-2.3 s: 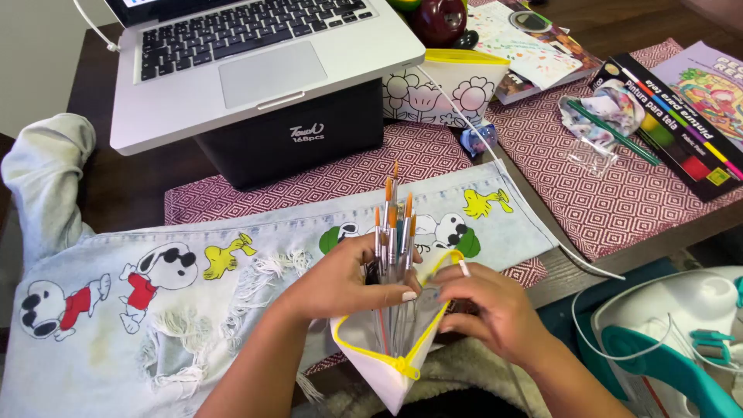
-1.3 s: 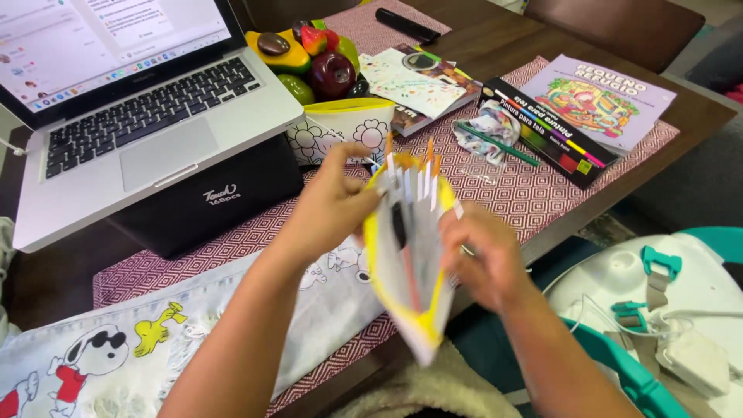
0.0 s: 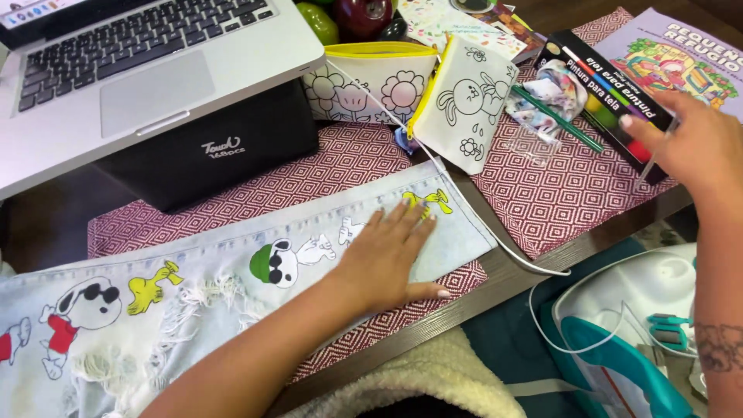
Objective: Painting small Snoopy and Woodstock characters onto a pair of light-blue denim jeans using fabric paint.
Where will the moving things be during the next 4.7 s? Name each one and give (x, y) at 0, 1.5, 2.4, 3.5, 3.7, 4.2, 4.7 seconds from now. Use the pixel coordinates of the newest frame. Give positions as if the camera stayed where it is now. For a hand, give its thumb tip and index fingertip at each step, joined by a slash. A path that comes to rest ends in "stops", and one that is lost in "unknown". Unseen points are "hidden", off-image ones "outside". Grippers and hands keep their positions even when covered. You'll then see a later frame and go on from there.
thin clear-handled paintbrush: hidden (497, 347) (440, 341) (484, 329) (475, 335) (468, 345) (459, 378)
black fabric paint box: (609, 104) (364, 279) (355, 271) (371, 274) (371, 275) (368, 269) (375, 262)
left hand: (448, 292)/(432, 214) (360, 282)/(337, 254) (384, 304)/(336, 261) (376, 307)/(334, 264) (377, 309)/(332, 266) (350, 301)/(332, 265) (330, 285)/(335, 278)
right hand: (630, 126)/(658, 100) (431, 303)/(426, 274) (398, 310)/(422, 280) (436, 307)/(478, 291) (433, 307)/(473, 306) (446, 304)/(463, 328) (447, 364)/(461, 366)

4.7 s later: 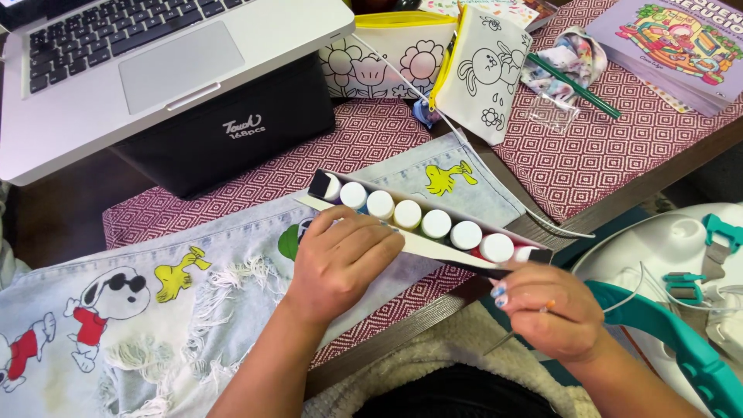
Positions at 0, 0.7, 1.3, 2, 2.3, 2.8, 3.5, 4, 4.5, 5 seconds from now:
thin clear-handled paintbrush: (519, 327) (559, 294) (562, 294) (547, 317) (532, 323) (500, 326) outside outside (702, 283) (529, 319)
black fabric paint box: (424, 224) (418, 236) (435, 246) (444, 237) (445, 235) (443, 229) (542, 185) (609, 132) (610, 112) (610, 112)
black paint jar: (466, 236) (454, 249) (469, 254) (465, 257) (464, 260) (471, 257) (736, 230) (738, 223) (633, 230) (461, 267)
white paint jar cap: (466, 235) (457, 250) (474, 257) (470, 258) (469, 262) (477, 260) outside outside (658, 220) (483, 257)
left hand: (389, 245)/(396, 237) (423, 268)/(430, 258) (429, 318)/(407, 238) (418, 264)/(420, 239) (437, 252)/(427, 223) (444, 263)/(422, 224) (521, 221)/(518, 190) (588, 141)/(586, 133) (654, 241)/(637, 172) (467, 285)/(453, 256)
right hand: (505, 316)/(520, 317) (471, 232)/(480, 230) (483, 245)/(487, 240) (481, 255)/(481, 247) (475, 260)/(475, 252) (468, 266)/(489, 244) outside outside (646, 239)/(674, 246) (463, 260)/(495, 249)

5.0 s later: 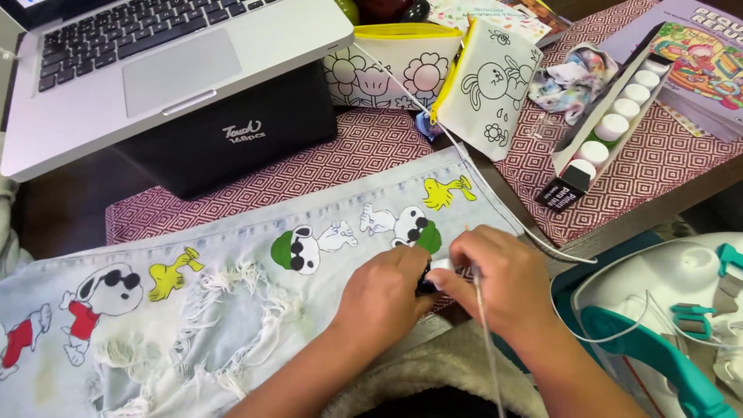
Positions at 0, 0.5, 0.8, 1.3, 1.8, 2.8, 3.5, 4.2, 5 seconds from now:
thin clear-handled paintbrush: (488, 337) (447, 317) (480, 325) (476, 300) (486, 297) (382, 181) (492, 236) (487, 255) (488, 286)
black paint jar: (427, 279) (406, 298) (396, 272) (393, 258) (395, 260) (361, 251) (374, 246) (382, 257) (370, 261)
white paint jar cap: (442, 271) (417, 295) (411, 264) (413, 253) (420, 252) (361, 167) (371, 166) stops
left hand: (435, 297)/(422, 267) (418, 318)/(415, 299) (431, 292)/(400, 258) (421, 274)/(400, 243) (421, 278)/(405, 244) (389, 247)/(368, 236) (393, 246)/(377, 235) (408, 253)/(384, 239) (406, 260)/(387, 246)
right hand: (426, 273)/(462, 264) (393, 308)/(424, 279) (420, 284)/(407, 251) (422, 232)/(416, 224) (428, 272)/(421, 240) (364, 183)/(373, 169) (453, 210)/(460, 200) (483, 271)/(493, 261) (479, 305)/(505, 275)

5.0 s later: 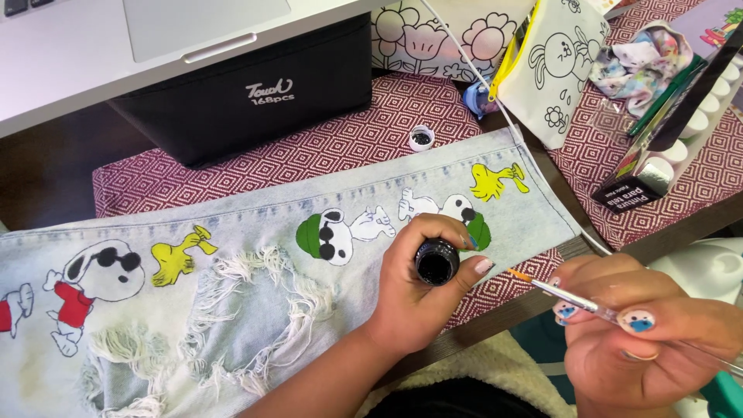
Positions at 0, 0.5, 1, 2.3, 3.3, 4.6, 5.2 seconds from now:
thin clear-handled paintbrush: (633, 323) (627, 331) (624, 343) (597, 275) (629, 246) (565, 177) (519, 127)
black paint jar: (435, 262) (446, 269) (461, 281) (509, 234) (513, 265) (499, 262) (398, 31)
left hand: (483, 265)/(460, 246) (486, 258)/(459, 248) (510, 276)/(466, 264) (461, 291)/(460, 191) (500, 284)/(500, 255) (489, 265)/(490, 240) (333, 24)/(407, 24)
right hand: (633, 352)/(650, 308) (669, 373)/(645, 312) (657, 390)/(638, 324) (545, 234)/(547, 203) (620, 266)/(602, 202) (553, 148)/(528, 136) (457, 116)/(470, 87)

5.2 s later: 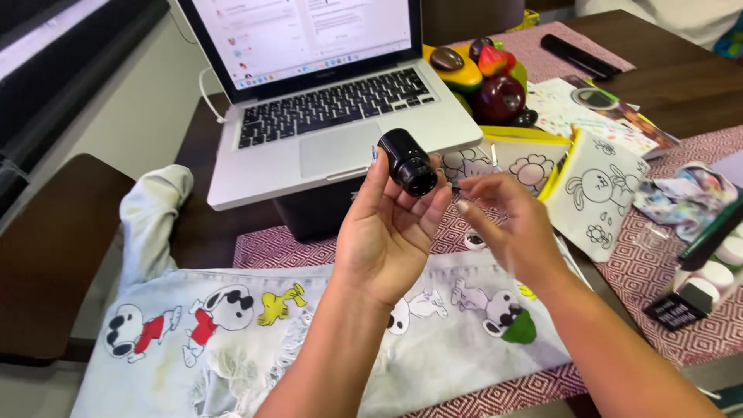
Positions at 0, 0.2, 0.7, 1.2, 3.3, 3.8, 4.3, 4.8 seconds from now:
thin clear-handled paintbrush: (505, 221) (552, 197) (527, 191) (473, 206) hidden hidden hidden (532, 137)
black paint jar: (407, 161) (402, 161) (370, 148) (355, 152) (293, 165) (304, 162) (333, 161) (420, 198)
left hand: (374, 157)/(413, 158) (364, 153)/(408, 158) (339, 147)/(370, 141) (325, 146)/(350, 145) (279, 171)/(279, 153) (293, 175)/(290, 158) (329, 170)/(315, 139) (414, 200)/(417, 161)
right hand: (459, 209)/(470, 193) (491, 155)/(489, 150) (482, 159)/(455, 138) (426, 208)/(416, 163) unknown

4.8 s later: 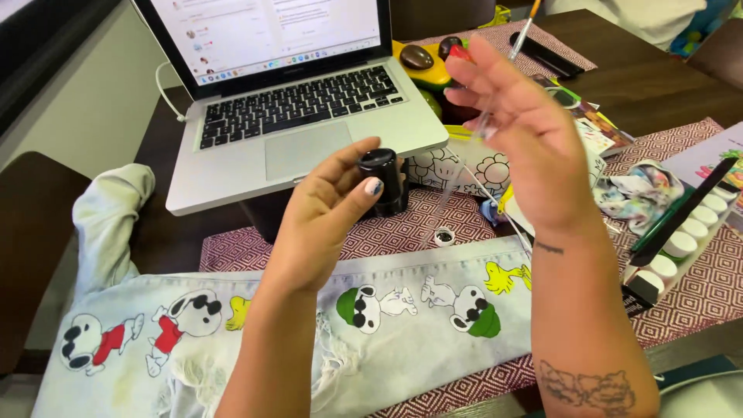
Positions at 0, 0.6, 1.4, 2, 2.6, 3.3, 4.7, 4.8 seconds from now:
thin clear-handled paintbrush: (488, 116) (454, 126) (487, 207) (510, 233) (460, 236) (454, 261) (447, 247) (446, 247)
black paint jar: (382, 181) (402, 194) (348, 165) (364, 161) (396, 227) (380, 274) (377, 246) (368, 237)
white paint jar cap: (443, 237) (443, 237) (443, 237) (443, 237) (433, 231) (424, 275) (423, 246) (423, 250)
left hand: (375, 183)/(379, 144) (390, 188)/(407, 164) (314, 152)/(345, 156) (334, 152)/(347, 154) (373, 218)/(389, 201) (371, 252)/(390, 265) (361, 242)/(366, 247) (364, 242)/(357, 236)
right hand: (485, 137)/(471, 46) (461, 97)/(469, 47) (461, 142)/(453, 148) (469, 194)/(464, 200) (430, 247)/(444, 227) (410, 290)/(439, 258) (410, 256)/(431, 236) (411, 262)/(432, 241)

